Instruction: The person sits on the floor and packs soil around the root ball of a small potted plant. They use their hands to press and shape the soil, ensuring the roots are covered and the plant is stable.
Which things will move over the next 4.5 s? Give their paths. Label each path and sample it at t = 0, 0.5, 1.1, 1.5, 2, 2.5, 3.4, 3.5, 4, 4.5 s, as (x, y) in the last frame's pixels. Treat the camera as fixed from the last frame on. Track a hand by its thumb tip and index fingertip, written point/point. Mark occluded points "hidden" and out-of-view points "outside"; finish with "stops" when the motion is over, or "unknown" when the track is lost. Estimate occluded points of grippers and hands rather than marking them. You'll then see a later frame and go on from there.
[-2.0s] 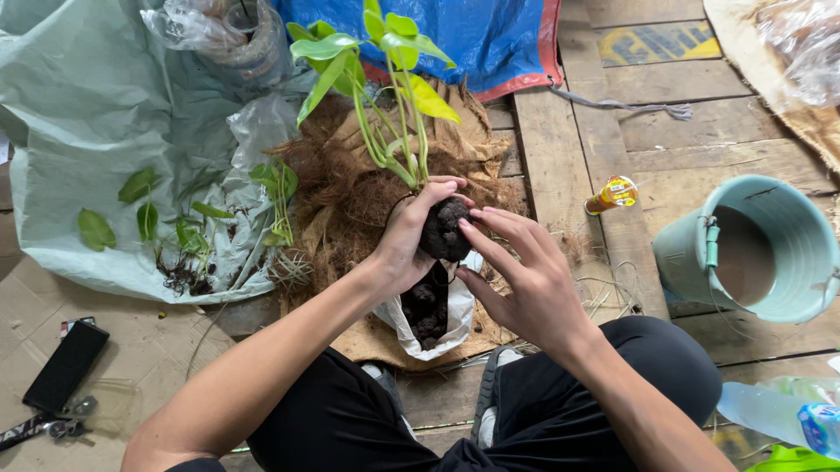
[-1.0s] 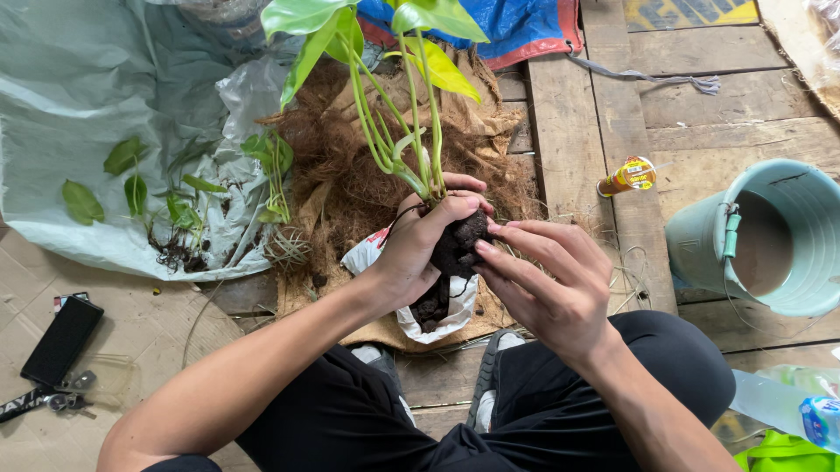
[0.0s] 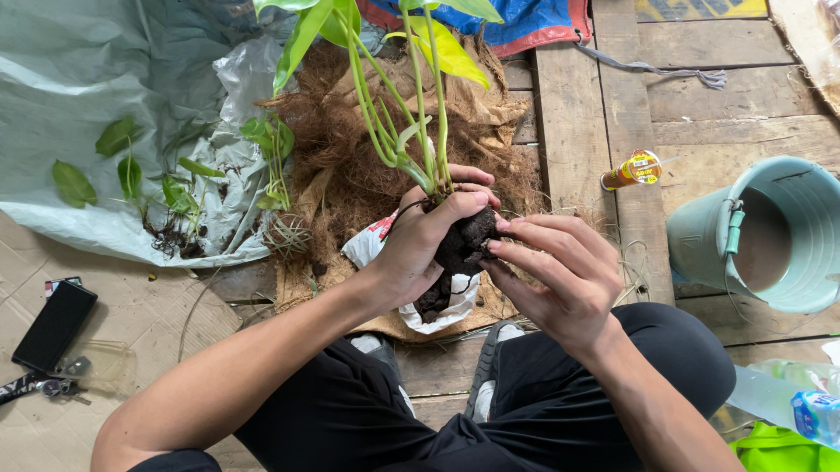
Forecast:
left hand: (477, 195)/(488, 182) (477, 194)/(489, 181) (479, 195)/(492, 180) (479, 197)/(489, 180) (475, 192)/(483, 176) (480, 201)/(484, 180) (465, 183)/(472, 168) (466, 183)/(473, 167) (465, 180)/(470, 174) (480, 185)/(488, 186)
right hand: (486, 261)/(496, 239) (483, 257)/(498, 236) (502, 246)/(514, 228) (503, 251)/(503, 226) (496, 258)/(505, 241) (497, 255)/(516, 218) (559, 204)/(571, 180) (541, 214)/(549, 192) (469, 256)/(474, 214) (472, 259)/(482, 215)

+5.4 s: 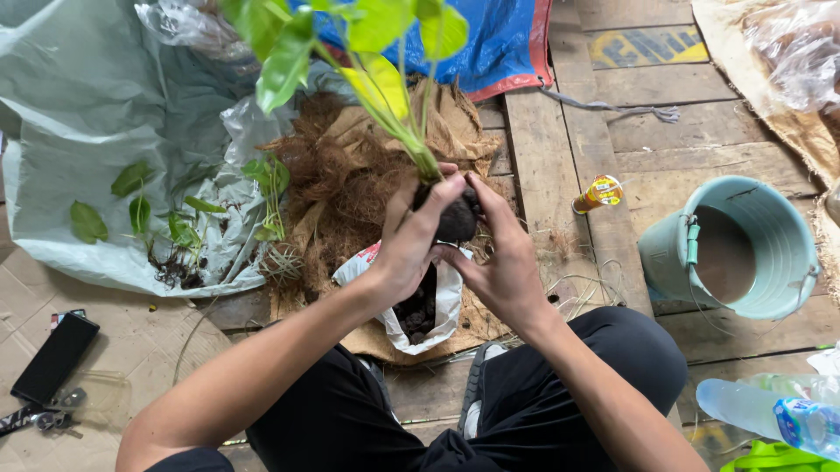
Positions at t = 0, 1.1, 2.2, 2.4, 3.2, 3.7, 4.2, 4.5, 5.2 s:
leafy green plant with dark soil root ball: (449, 212) (440, 211) (418, 258) (420, 257) (411, 249) (413, 248) (417, 244) (425, 230) (399, 244)
left hand: (452, 188)/(451, 177) (468, 204)/(464, 174) (354, 249)/(373, 204) (369, 236)/(378, 208) (384, 232)/(408, 221) (394, 229)/(421, 225) (392, 234)/(407, 218) (389, 227)/(410, 201) (375, 221)/(413, 225)
right hand: (437, 251)/(471, 170) (445, 249)/(453, 196) (444, 214)/(408, 212) (432, 217)/(404, 232) (424, 242)/(422, 215) (421, 241)/(436, 205) (434, 232)/(425, 216) (425, 247)/(435, 208) (421, 239)/(437, 204)

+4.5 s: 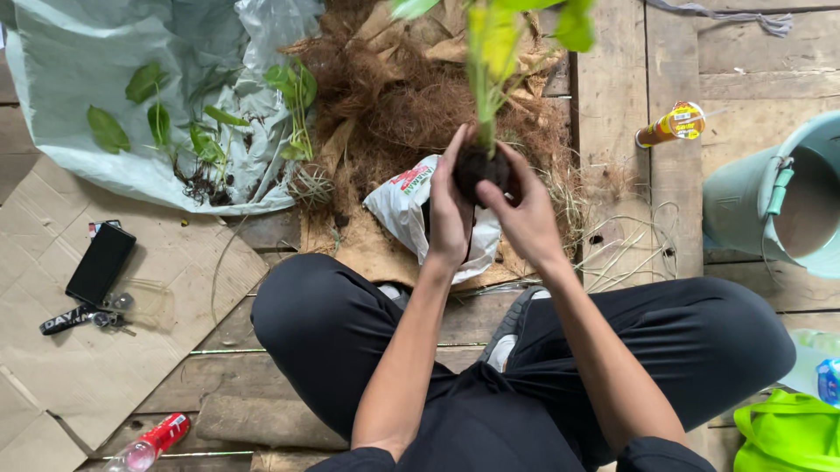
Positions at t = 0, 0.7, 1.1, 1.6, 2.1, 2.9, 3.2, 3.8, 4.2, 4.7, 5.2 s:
leafy green plant with dark soil root ball: (480, 168) (448, 182) (418, 185) (424, 183) (411, 179) (406, 181) (412, 181) (407, 184) (404, 185) (399, 188) (398, 190)
small clump of dark soil: hidden hidden hidden hidden (457, 186) (454, 193) (455, 197) (451, 202) (450, 195) (446, 197) (444, 204)
left hand: (440, 161)/(467, 131) (423, 152)/(467, 161) (388, 156)/(429, 158) (394, 159)/(436, 164) (375, 161)/(416, 152) (374, 165)/(410, 153) (379, 165)/(417, 157) (374, 168)/(408, 159) (370, 171)/(404, 160) (363, 174)/(397, 161) (363, 178)/(397, 165)
right hand: (480, 189)/(495, 142) (476, 179)/(499, 137) (445, 220)/(443, 201) (434, 211)/(438, 194) (454, 189)/(452, 172) (453, 188)/(445, 179) (448, 198)/(445, 190) (440, 201)/(440, 199) (443, 199)/(445, 188) (437, 202)/(445, 190) (445, 209)/(446, 196)

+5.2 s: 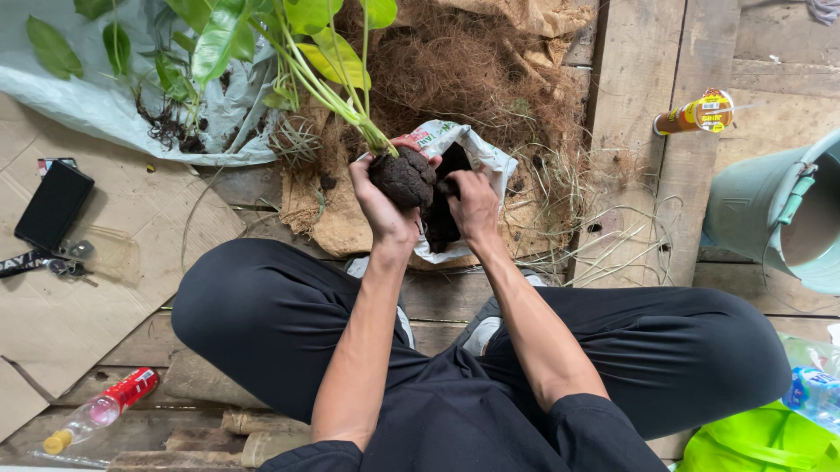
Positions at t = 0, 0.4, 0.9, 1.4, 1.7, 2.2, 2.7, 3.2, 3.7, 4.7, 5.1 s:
leafy green plant with dark soil root ball: (402, 173) (407, 170) (411, 166) (420, 178) (426, 192) (429, 198) (423, 195) (422, 196) (431, 206) stops
small clump of dark soil: (448, 187) (456, 194) (464, 174) (498, 159) (479, 192) (462, 190) (457, 191) (452, 202) hidden hidden hidden
left hand: (364, 156)/(403, 146) (370, 152)/(410, 145) (378, 148)/(419, 140) (384, 159)/(431, 152) (391, 166)/(430, 160) (389, 172)/(426, 173) (382, 171)/(422, 166) (375, 173)/(414, 166) (388, 172)/(426, 176) (373, 175)/(412, 181) (380, 172)/(413, 182)
right hand: (449, 193)/(451, 178) (443, 199)/(453, 183) (482, 162)/(469, 163) (526, 161)/(507, 130) (491, 200)/(486, 168) (464, 215)/(476, 181) (464, 213)/(471, 181) (461, 226)/(466, 204) (461, 230)/(467, 201) (456, 228)/(460, 197) (468, 224)/(473, 187)

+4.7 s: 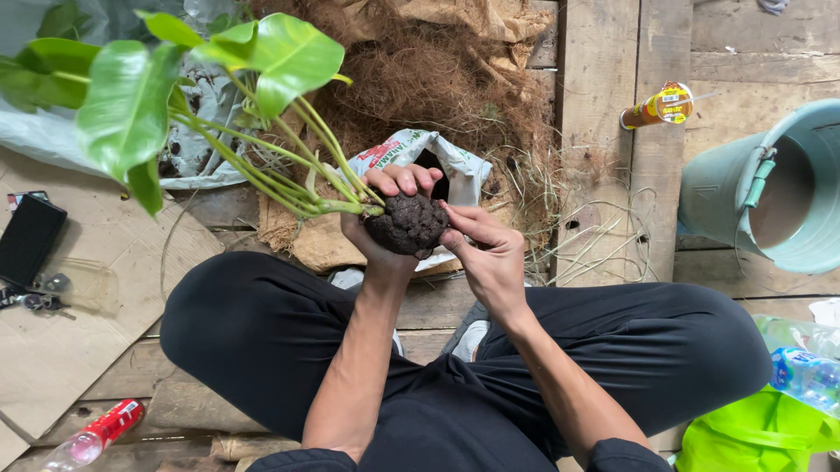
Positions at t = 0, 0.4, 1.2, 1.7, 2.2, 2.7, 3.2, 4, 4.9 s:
leafy green plant with dark soil root ball: (406, 222) (411, 217) (422, 217) (426, 224) (425, 226) (430, 219) (420, 204) (412, 199) (413, 198)
left hand: (352, 188)/(392, 192) (360, 184)/(394, 193) (369, 187)/(403, 191) (383, 193)/(413, 198) (374, 196)/(413, 203) (395, 176)/(441, 182) (366, 178)/(419, 169) (377, 179)/(416, 171) (375, 179)/(412, 169)
right hand: (441, 236)/(442, 205) (452, 231)/(455, 194) (460, 229)/(459, 195) (458, 233)/(451, 211) (459, 239)/(452, 207) (461, 234)/(457, 203) (457, 227)/(470, 189) (437, 232)/(441, 197) (451, 221)/(451, 194)

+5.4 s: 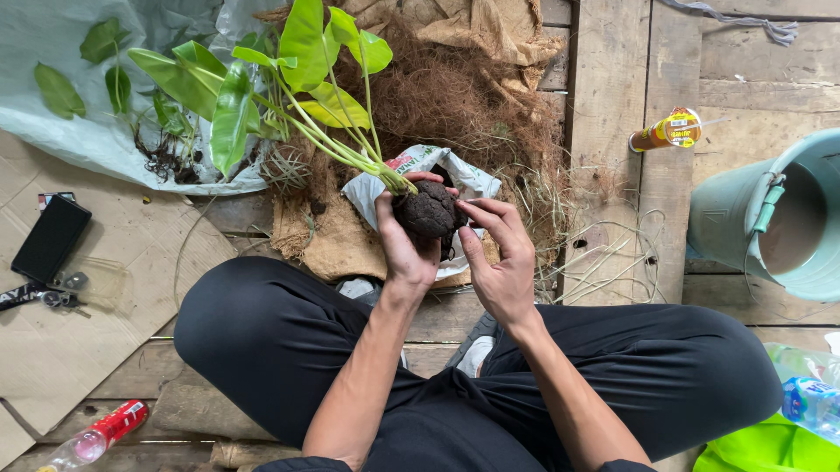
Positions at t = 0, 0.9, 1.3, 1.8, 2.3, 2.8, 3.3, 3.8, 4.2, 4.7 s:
leafy green plant with dark soil root ball: (425, 207) (424, 213) (422, 217) (427, 219) (429, 224) (428, 219) (428, 222) (429, 223) (436, 229) (445, 233)
left hand: (388, 186)/(426, 180) (381, 192)/(418, 179) (365, 196)/(413, 184) (386, 198)/(418, 193) (384, 196)/(426, 197) (389, 189)/(428, 187) (385, 195)/(427, 195) (392, 199)/(422, 194) (406, 203)/(432, 201) (413, 197)/(443, 189)
right hand: (462, 231)/(462, 204) (460, 229)/(465, 196) (455, 231)/(469, 190) (457, 237)/(464, 212) (468, 235)/(460, 187) (473, 235)/(472, 179) (465, 237)/(477, 188) (457, 238)/(457, 217) (462, 239)/(467, 208) (466, 240)/(471, 203)

